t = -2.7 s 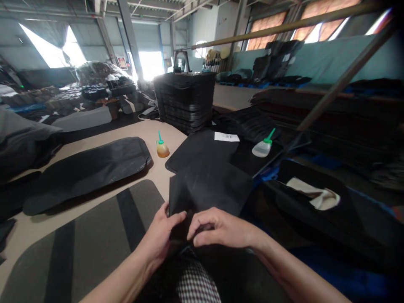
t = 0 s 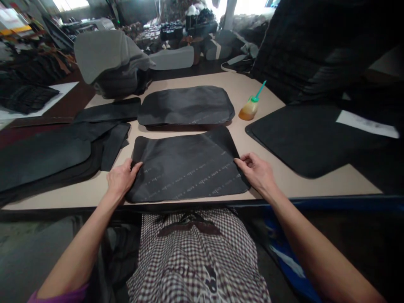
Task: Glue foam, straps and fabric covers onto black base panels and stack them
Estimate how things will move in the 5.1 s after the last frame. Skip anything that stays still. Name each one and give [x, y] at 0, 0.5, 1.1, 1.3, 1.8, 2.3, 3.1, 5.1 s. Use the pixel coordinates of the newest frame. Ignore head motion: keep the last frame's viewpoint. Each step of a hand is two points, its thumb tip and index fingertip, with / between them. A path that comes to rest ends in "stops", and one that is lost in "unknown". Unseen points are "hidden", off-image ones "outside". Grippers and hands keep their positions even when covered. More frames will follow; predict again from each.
black fabric cover with printed lettering: [186, 167] [185, 167] [185, 167] [185, 168] [191, 169] [191, 168] [186, 169] [179, 171]
left hand: [140, 164]/[131, 166] [140, 165]/[131, 167] [140, 165]/[131, 167] [140, 165]/[131, 167] [140, 166]/[133, 167] [139, 166]/[132, 167] [158, 179]/[158, 161] [138, 147]/[133, 149]
right hand: [236, 160]/[241, 163] [235, 161]/[240, 164] [235, 161]/[240, 164] [234, 163]/[239, 165] [232, 164]/[239, 162] [233, 165]/[239, 162] [241, 165]/[229, 160] [229, 140]/[231, 138]

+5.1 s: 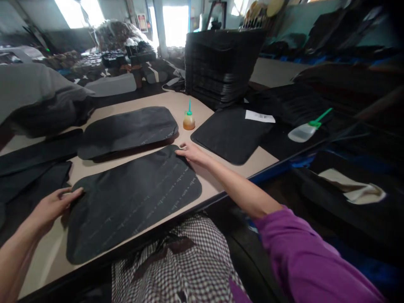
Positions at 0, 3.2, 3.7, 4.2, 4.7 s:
black fabric cover with printed lettering: [136, 199] [134, 129] stops
black base panel: [9, 210] hidden hidden [127, 206] [145, 202]
right hand: [176, 153]/[178, 151] [182, 168]/[178, 169] [173, 173]/[169, 172] [194, 173]/[187, 174] [188, 164]/[191, 159]

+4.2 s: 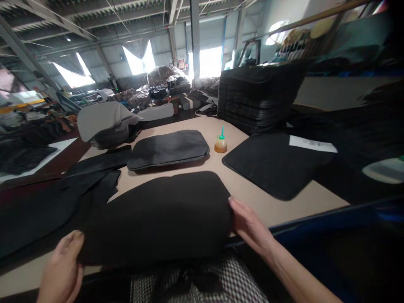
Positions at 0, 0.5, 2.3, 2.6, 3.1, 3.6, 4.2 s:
black base panel: [161, 219] [174, 219] [168, 210] stops
amber glue bottle with green nozzle: [221, 145] [221, 145] [230, 136] [205, 156] [128, 222] [113, 233] [129, 192]
left hand: [88, 229]/[87, 228] [160, 236]/[162, 214] [172, 232]/[174, 210] [167, 236]/[165, 211] [167, 243]/[167, 219] [165, 242]/[158, 212] [162, 241]/[161, 215]
right hand: [228, 199]/[220, 199] [220, 189]/[223, 183] [225, 135]/[226, 131] [203, 164]/[201, 147] [127, 222]/[134, 205] [117, 238]/[115, 217] [124, 197]/[132, 183]

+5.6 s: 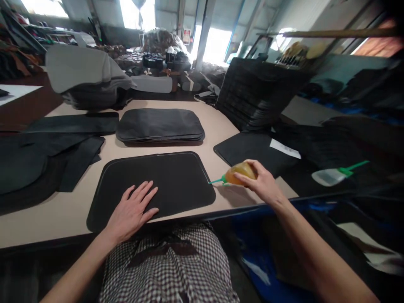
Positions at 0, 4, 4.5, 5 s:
amber glue bottle with green nozzle: [240, 174] hidden [210, 136] [210, 136]
left hand: [156, 209]/[159, 189] outside outside unknown

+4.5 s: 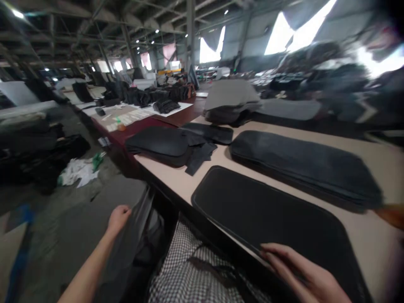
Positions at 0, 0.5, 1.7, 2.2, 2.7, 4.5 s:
grey foam sheet: [104, 227] hidden [315, 214] [291, 215] [276, 212] [271, 215]

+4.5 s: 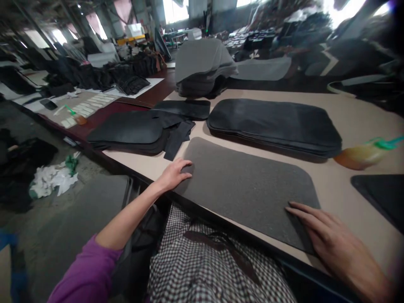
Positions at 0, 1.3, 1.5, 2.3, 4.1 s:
amber glue bottle with green nozzle: [360, 155] [360, 155] [360, 155] [360, 155] [308, 164]
left hand: [191, 175]/[194, 164] [226, 189]/[238, 174] [224, 185]/[238, 172] [224, 184]/[233, 169] [235, 194]/[230, 171]
right hand: [306, 224]/[288, 211] [372, 217]/[353, 203] [260, 184]/[260, 169] [244, 204]/[257, 187] [296, 169]/[306, 151]

